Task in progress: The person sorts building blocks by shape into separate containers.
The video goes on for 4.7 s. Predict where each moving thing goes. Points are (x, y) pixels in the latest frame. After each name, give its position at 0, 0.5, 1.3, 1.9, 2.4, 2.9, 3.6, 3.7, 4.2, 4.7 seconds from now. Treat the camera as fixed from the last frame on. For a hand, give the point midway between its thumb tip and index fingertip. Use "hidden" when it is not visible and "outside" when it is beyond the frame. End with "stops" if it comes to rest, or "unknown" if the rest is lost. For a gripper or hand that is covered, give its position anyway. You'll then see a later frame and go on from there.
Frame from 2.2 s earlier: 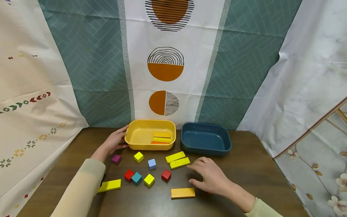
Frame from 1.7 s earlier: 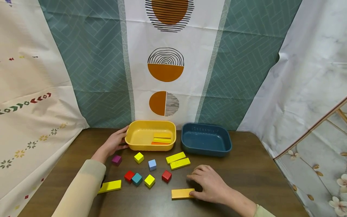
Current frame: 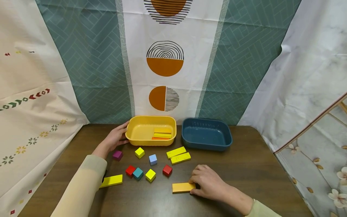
orange flat rectangular block: (184, 187) (184, 187) (184, 167) (180, 149) (175, 136) (170, 126) (165, 121) (165, 121) (162, 120) (161, 124)
right hand: (188, 189) (188, 189) (188, 170) (185, 153) (179, 140) (174, 129) (170, 124) (169, 123) (166, 121) (164, 120)

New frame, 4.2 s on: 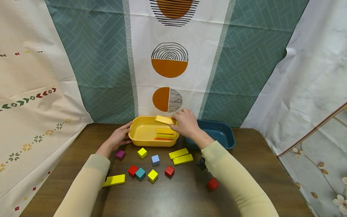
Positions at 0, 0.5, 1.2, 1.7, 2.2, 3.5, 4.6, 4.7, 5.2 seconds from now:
orange flat rectangular block: (165, 121) (165, 124) (168, 127) stops
right hand: (169, 122) (167, 121) (168, 122) (167, 125) (168, 129) (141, 182) (118, 192) (118, 193) (123, 199)

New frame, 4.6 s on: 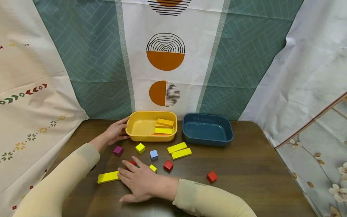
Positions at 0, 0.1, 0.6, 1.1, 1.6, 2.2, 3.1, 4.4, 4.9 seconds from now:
yellow flat rectangular block: (111, 177) (111, 177) (113, 183) (127, 194) (153, 189) (176, 183) (177, 183) (177, 183) (177, 178)
right hand: (117, 189) (117, 189) (121, 195) (137, 205) (164, 198) (188, 192) (181, 181) (179, 184) (181, 180)

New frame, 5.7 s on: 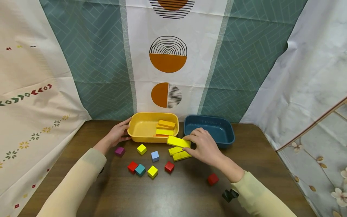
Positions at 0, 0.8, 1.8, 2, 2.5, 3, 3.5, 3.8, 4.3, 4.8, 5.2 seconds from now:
yellow flat rectangular block: (179, 142) (172, 120) (165, 119) (164, 118) (162, 127) (156, 128) stops
right hand: (182, 146) (175, 124) (167, 120) (166, 120) (164, 120) (165, 119) (167, 121) (171, 125) (176, 131) (181, 142) (183, 161)

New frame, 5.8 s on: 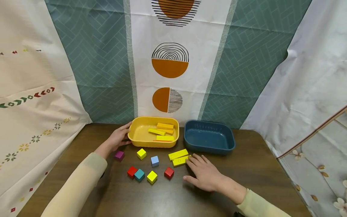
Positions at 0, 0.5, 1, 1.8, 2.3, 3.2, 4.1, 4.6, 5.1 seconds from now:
yellow flat rectangular block: (182, 161) (182, 161) (185, 166) (186, 172) (187, 173) (187, 173) (188, 172) (190, 160) (187, 144)
right hand: (183, 169) (183, 169) (186, 175) (188, 182) (189, 173) (189, 174) (191, 174) (192, 162) (189, 146)

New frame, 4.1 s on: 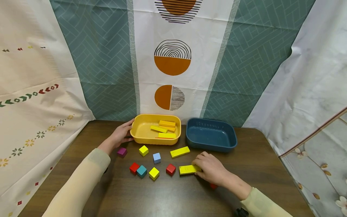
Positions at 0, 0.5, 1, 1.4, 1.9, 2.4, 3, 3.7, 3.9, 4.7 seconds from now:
yellow flat rectangular block: (190, 169) (192, 157) (189, 141) (184, 134) (180, 126) (174, 122) (169, 120) (169, 128) stops
right hand: (192, 171) (194, 160) (191, 144) (187, 137) (182, 129) (177, 124) (171, 121) (170, 120) (172, 120) (175, 128)

